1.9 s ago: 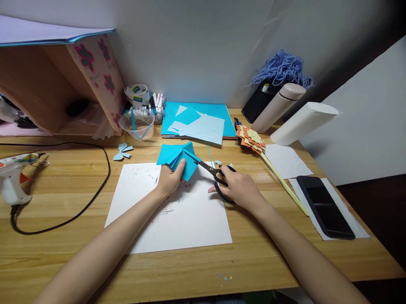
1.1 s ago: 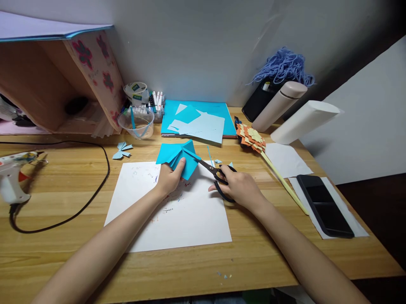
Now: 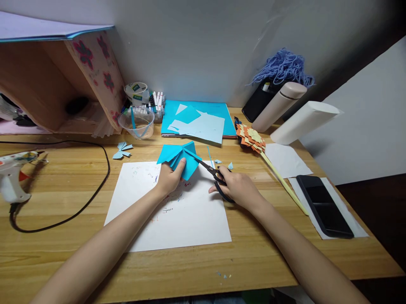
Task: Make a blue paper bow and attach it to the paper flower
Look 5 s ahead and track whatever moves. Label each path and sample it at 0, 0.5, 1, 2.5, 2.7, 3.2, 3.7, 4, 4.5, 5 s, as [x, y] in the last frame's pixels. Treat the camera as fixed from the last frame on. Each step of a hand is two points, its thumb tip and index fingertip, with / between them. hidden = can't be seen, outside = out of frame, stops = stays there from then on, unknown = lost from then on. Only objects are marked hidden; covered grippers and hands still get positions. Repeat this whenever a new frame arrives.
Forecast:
folded blue origami paper: [180, 158] [181, 158] [181, 158] [185, 158] stops
black scissors: [217, 175] [216, 175] [216, 175] [216, 177] [219, 178] [215, 189] stops
left hand: [186, 158]/[180, 168] [187, 161]/[185, 161] [187, 161]/[185, 163] [188, 163]/[185, 164] [195, 162]/[187, 178] [196, 167]/[191, 185] stops
right hand: [208, 185]/[219, 179] [206, 188]/[218, 178] [207, 185]/[217, 179] [205, 187]/[217, 179] [207, 189]/[218, 185] [225, 189]/[207, 203] [222, 187]/[207, 203] [221, 187]/[208, 203] [219, 189]/[209, 201] [220, 191]/[207, 202]

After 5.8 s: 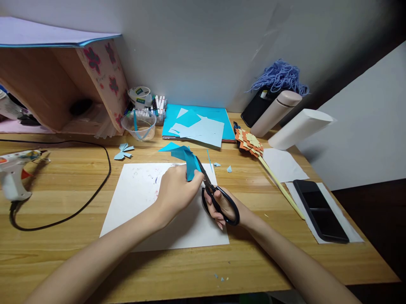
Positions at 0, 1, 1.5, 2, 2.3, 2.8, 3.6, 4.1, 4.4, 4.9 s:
folded blue origami paper: [186, 157] [179, 149] [193, 197] [212, 163] [182, 155] [173, 151] [179, 156] stops
black scissors: [211, 191] [241, 173] [225, 175] [241, 172] [229, 167] [215, 177] stops
left hand: [196, 172]/[192, 188] [162, 155]/[150, 156] [176, 178]/[166, 178] [215, 182]/[216, 172] [191, 155]/[187, 166] [182, 153]/[181, 159] [187, 159]/[184, 168] [186, 161]/[183, 172] stops
right hand: [217, 192]/[207, 203] [258, 179]/[228, 186] [212, 186]/[217, 184] [225, 168]/[229, 169] [221, 172]/[222, 175] [207, 195]/[220, 185] [207, 190]/[220, 184] stops

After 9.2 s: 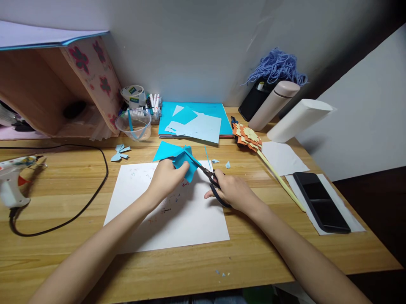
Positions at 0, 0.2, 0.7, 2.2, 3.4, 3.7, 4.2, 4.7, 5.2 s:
black scissors: [213, 178] [213, 178] [213, 178] [211, 192] stops
right hand: [202, 192]/[215, 182] [202, 191]/[215, 182] [203, 190]/[215, 182] [219, 193]/[212, 204] [217, 192]/[211, 204] [216, 193]/[212, 203] [220, 194]/[211, 205] [217, 192]/[211, 204] [216, 193]/[211, 203]

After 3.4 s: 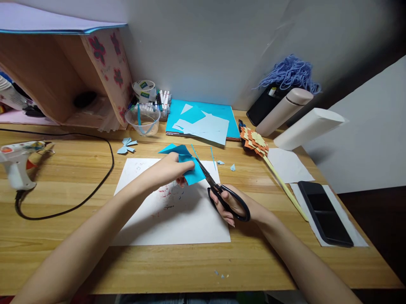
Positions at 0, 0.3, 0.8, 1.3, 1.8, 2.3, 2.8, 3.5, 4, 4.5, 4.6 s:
folded blue origami paper: [187, 160] [187, 162] [188, 162] [188, 162] [189, 162] [184, 172] [171, 182] [175, 176] [173, 172] [178, 174] [178, 175]
black scissors: [218, 190] [218, 190] [217, 191] [217, 191] [217, 190] [247, 161] [236, 163] stops
left hand: [196, 167]/[187, 177] [195, 167]/[188, 176] [195, 168]/[186, 178] [196, 167]/[188, 178] [193, 167]/[185, 177] [179, 182]/[183, 185] [167, 170]/[168, 172] [172, 166]/[173, 167] [168, 164]/[177, 168] [171, 174]/[179, 167] [171, 173]/[179, 167]
right hand: [225, 193]/[216, 204] [224, 193]/[216, 203] [228, 194]/[216, 205] [225, 192]/[216, 204] [224, 194]/[216, 203] [243, 167]/[237, 174] [237, 166]/[242, 162] [191, 191]/[182, 187] [184, 169]/[185, 170] [186, 170]/[187, 163] [186, 169]/[188, 168]

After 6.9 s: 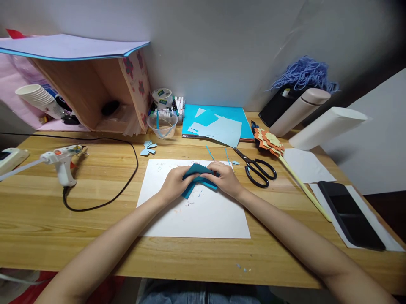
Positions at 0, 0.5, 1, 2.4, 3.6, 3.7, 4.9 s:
folded blue origami paper: [198, 177] [199, 178] [199, 179] [201, 168] [195, 168] stops
left hand: [197, 175]/[201, 173] [196, 174]/[201, 173] [193, 172]/[199, 172] [175, 154]/[184, 185] [193, 165]/[189, 175] [192, 164]/[188, 173] [203, 178]/[203, 182]
right hand: [201, 174]/[205, 177] [204, 171]/[207, 173] [206, 172]/[204, 171] [219, 175]/[211, 170] [215, 178]/[206, 174] [219, 171]/[211, 170] [202, 173]/[205, 176]

